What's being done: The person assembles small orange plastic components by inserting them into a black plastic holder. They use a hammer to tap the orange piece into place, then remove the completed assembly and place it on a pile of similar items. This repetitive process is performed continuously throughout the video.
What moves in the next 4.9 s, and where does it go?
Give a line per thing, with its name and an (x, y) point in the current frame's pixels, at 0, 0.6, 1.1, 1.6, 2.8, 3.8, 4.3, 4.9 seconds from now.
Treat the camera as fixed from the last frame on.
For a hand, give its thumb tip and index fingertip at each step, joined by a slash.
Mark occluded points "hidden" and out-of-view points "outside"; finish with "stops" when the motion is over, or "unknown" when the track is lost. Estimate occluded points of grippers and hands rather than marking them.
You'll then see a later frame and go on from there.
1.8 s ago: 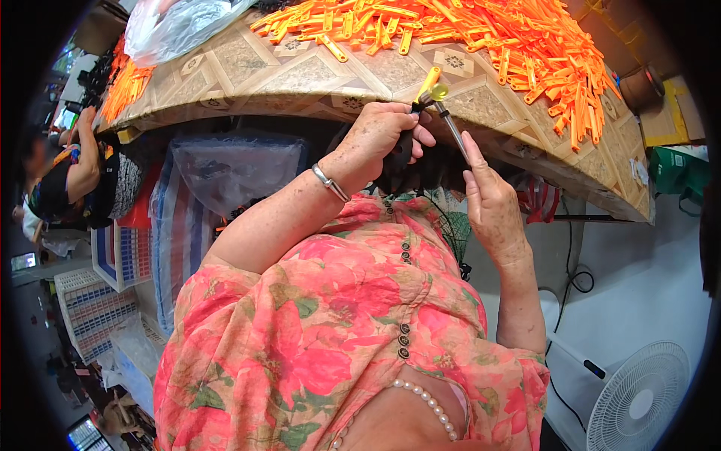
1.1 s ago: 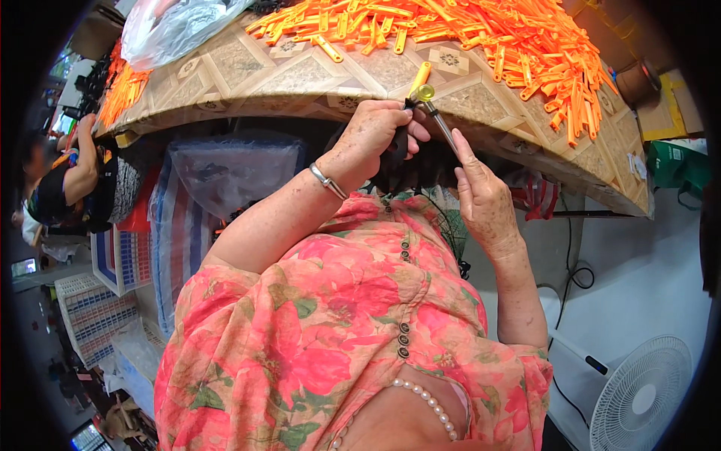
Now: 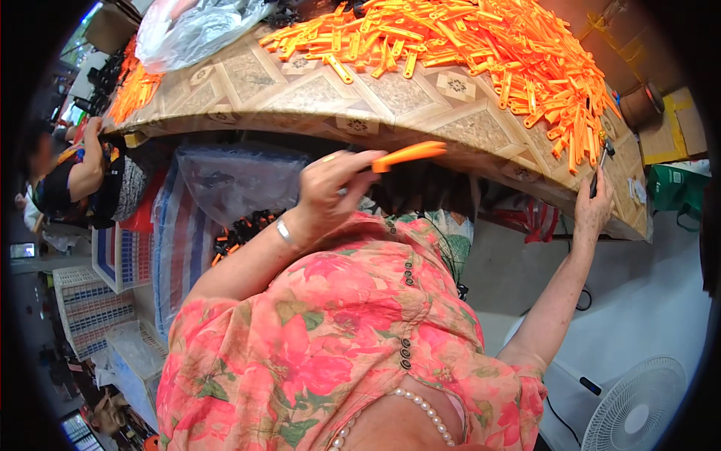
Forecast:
orange plastic handle half: hidden hidden hidden (422, 46) (436, 88) stops
left hand: (368, 172)/(382, 155) (248, 151)/(235, 130) (389, 20)/(382, 8) (412, 59)/(411, 61) (454, 57)/(458, 50) (419, 18)/(417, 7) (353, 10)/(351, 4) outside
right hand: (586, 179)/(599, 165) (584, 178)/(591, 166) (589, 187)/(608, 173) (534, 167)/(541, 146) (483, 140)/(484, 121) (501, 116)/(486, 120) (493, 119)/(481, 124) (494, 119)/(481, 122)

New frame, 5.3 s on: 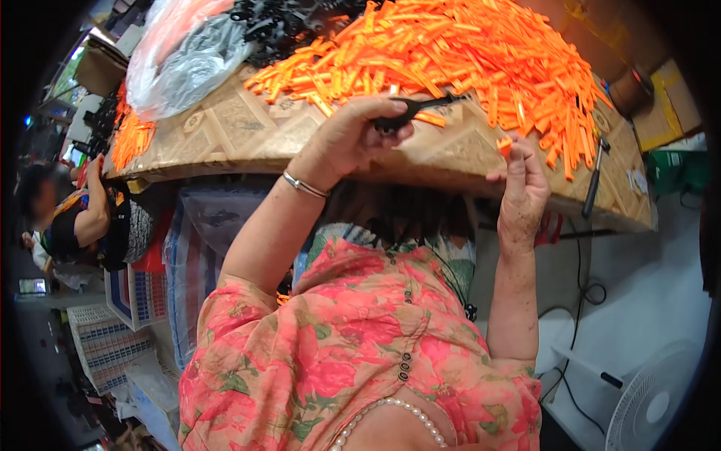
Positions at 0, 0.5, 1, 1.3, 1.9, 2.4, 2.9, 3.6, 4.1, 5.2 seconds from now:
black plastic pasta spoon: (412, 108) (457, 202) (453, 205) (448, 206) (458, 218) (455, 221) (445, 224) (442, 204) (440, 190) (390, 206)
orange plastic handle half: (506, 150) (491, 192) (482, 199) (475, 206) (482, 222) (477, 226) (479, 233) (473, 249) (486, 227) (410, 163)
left hand: (397, 102)/(404, 116) (452, 213)/(463, 208) (452, 211)/(450, 209) (452, 218)/(455, 218) (457, 222)/(458, 223) (457, 228)/(455, 226) (455, 241)/(447, 223) (441, 248)/(431, 237) (334, 109)/(379, 126) (396, 198)/(414, 189)
right hand: (517, 146)/(502, 144) (488, 187)/(487, 191) (488, 202)/(487, 196) (477, 210)/(473, 192) (479, 229)/(474, 205) (475, 233)/(470, 210) (469, 236)/(467, 224) (455, 244)/(464, 245) (481, 230)/(481, 235) (589, 183)/(599, 169)

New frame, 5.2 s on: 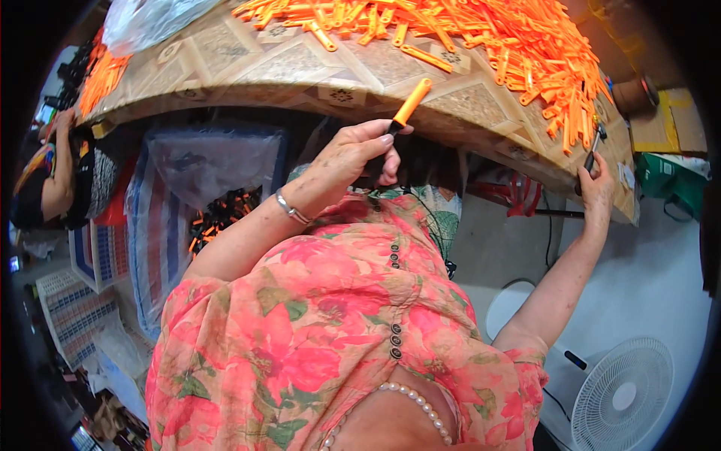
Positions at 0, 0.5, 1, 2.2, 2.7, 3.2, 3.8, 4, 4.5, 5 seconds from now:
small hammer with black grip: (591, 156) (532, 134) (449, 125) (443, 133) (451, 122) (430, 129) (453, 110) (430, 118) (445, 122) (425, 128)
orange plastic handle half: (412, 104) (409, 84) (407, 86) (405, 76) (401, 77) (401, 73) (397, 76) (398, 76) (393, 77) (392, 71)
orange plastic handle half: (412, 101) (409, 81) (407, 84) (405, 74) (401, 75) (401, 69) (396, 74) (398, 73) (392, 74) (392, 69)
left hand: (393, 138)/(412, 132) (396, 119)/(413, 117) (399, 115)/(414, 118) (396, 113)/(412, 115) (394, 109)/(410, 113) (393, 111)/(409, 114) (391, 109)/(405, 111) (391, 110)/(405, 111) (386, 110)/(401, 111) (385, 111)/(400, 112)
right hand: (582, 166)/(593, 156) (524, 173)/(524, 150) (466, 168)/(461, 128) (457, 175)/(455, 133) (461, 170)/(461, 124) (447, 175)/(439, 131) (456, 157)/(453, 114) (453, 160)/(442, 116) (460, 162)/(458, 119) (446, 168)/(441, 123)

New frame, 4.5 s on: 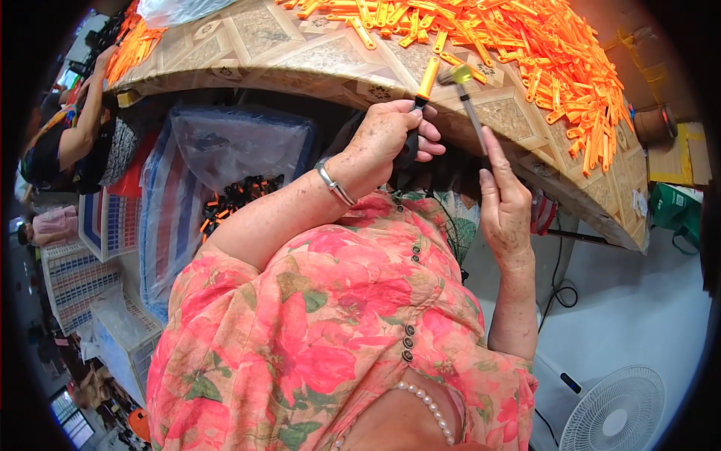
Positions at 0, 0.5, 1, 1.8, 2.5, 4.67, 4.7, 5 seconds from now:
small hammer with black grip: (478, 129) (458, 132) (455, 127) (614, 185) stops
black plastic pasta spoon: (411, 136) (410, 137) (409, 135) (466, 146) (480, 104) (401, 83) (402, 83) (416, 90)
orange plastic handle half: (428, 80) (428, 75) (427, 75) (498, 143) (524, 161) (455, 123) (455, 123) (466, 138)
orange plastic handle half: (428, 78) (428, 73) (427, 71) (523, 125) hidden hidden hidden hidden
orange plastic handle half: (463, 67) (463, 67) (463, 67) (463, 67) (463, 67) (509, 113) (508, 113) (468, 135)
left hand: (419, 112)/(433, 114) (418, 113)/(432, 115) (418, 110)/(432, 113) (480, 140)/(494, 146) (468, 149)/(493, 131) (427, 97)/(440, 103) (428, 98)/(442, 103) (442, 110)/(457, 108)
right hand: (486, 169)/(488, 127) (471, 173)/(473, 129) (469, 171)/(470, 126) (600, 190)/(619, 184) (524, 152)/(503, 141) (508, 118)/(514, 110) (507, 119)/(513, 113) (466, 139)/(476, 132)

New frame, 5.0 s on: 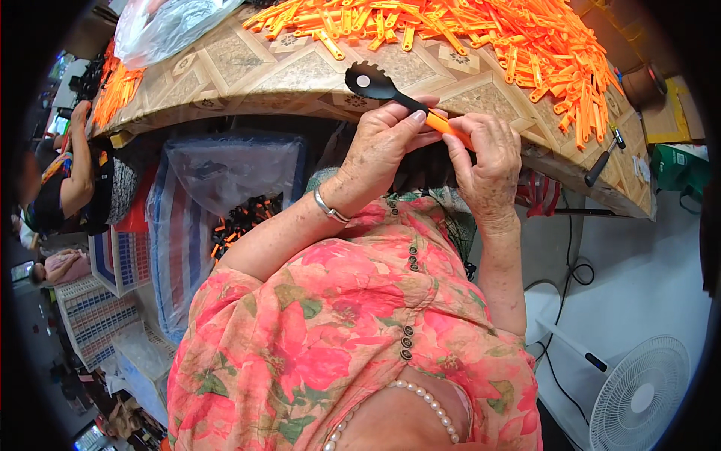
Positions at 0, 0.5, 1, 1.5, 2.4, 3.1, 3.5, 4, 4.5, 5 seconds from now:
small hammer with black grip: (606, 156) (606, 156) (606, 156) (606, 156) (606, 156) (584, 143) (485, 123) (489, 112) (472, 110) (460, 123)
black plastic pasta spoon: (392, 92) (395, 96) (397, 100) (400, 101) (411, 165) (412, 143) (412, 142) (411, 139) stops
orange plastic handle half: (449, 133) (452, 135) (460, 142) (449, 139) (457, 124) (435, 90) (433, 87) stops
orange plastic handle half: (449, 130) (452, 131) (463, 140) (449, 136) (455, 121) (435, 88) (433, 85) stops
left hand: (421, 109)/(436, 103) (429, 118)/(441, 108) (439, 130)/(452, 112) (440, 140)/(454, 120) (431, 151)/(448, 148) (423, 121)/(437, 123) (424, 115)/(437, 121) stops
right hand: (450, 134)/(459, 125) (451, 137)/(458, 126) (454, 132)/(457, 128) (445, 142)/(448, 140) (502, 126)/(509, 99) (570, 167)/(579, 143) (490, 166)/(491, 121) (487, 155)/(493, 108) (482, 141)/(477, 103) (473, 160)/(469, 116)

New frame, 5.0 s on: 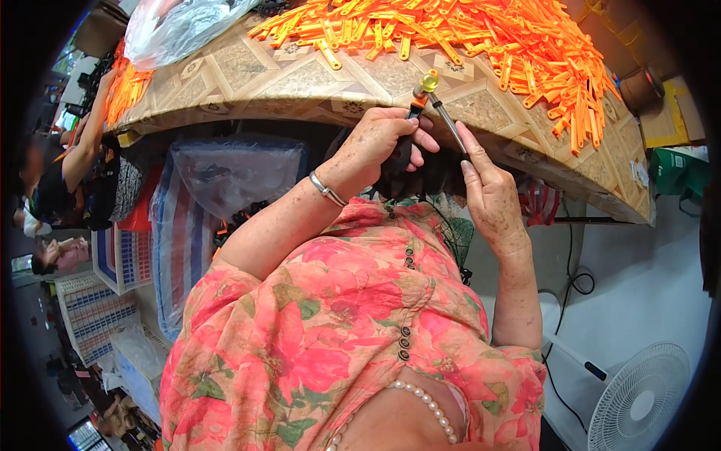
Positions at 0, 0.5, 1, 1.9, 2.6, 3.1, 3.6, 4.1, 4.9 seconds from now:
small hammer with black grip: (452, 127) (455, 139) (450, 138) (457, 129) (439, 134) (464, 123) (433, 134) (608, 166) (600, 157)
black plastic pasta spoon: (404, 142) (406, 142) (405, 140) (404, 144) (402, 143) (401, 142) (396, 145) (421, 150) (448, 161)
orange plastic handle half: (425, 91) (425, 89) (422, 87) (418, 88) (412, 87) (411, 85) (407, 84) (454, 85) (506, 154)
orange plastic handle half: (425, 89) (425, 87) (422, 85) (417, 86) (412, 85) (410, 83) (406, 82) (453, 83) (506, 148)
left hand: (416, 118)/(431, 125) (415, 120)/(429, 128) (416, 119)/(428, 128) (412, 118)/(425, 127) (409, 117)/(424, 126) (408, 117)/(422, 125) (405, 118)/(420, 127) (434, 128)/(453, 123) (468, 172)/(474, 142)
right hand: (467, 165)/(462, 122) (467, 178)/(467, 136) (467, 179)/(464, 135) (469, 175)/(476, 127) (458, 174)/(456, 126) (466, 171)/(473, 123) (449, 169)/(445, 126) (594, 175)/(608, 164) (580, 151)/(602, 139)

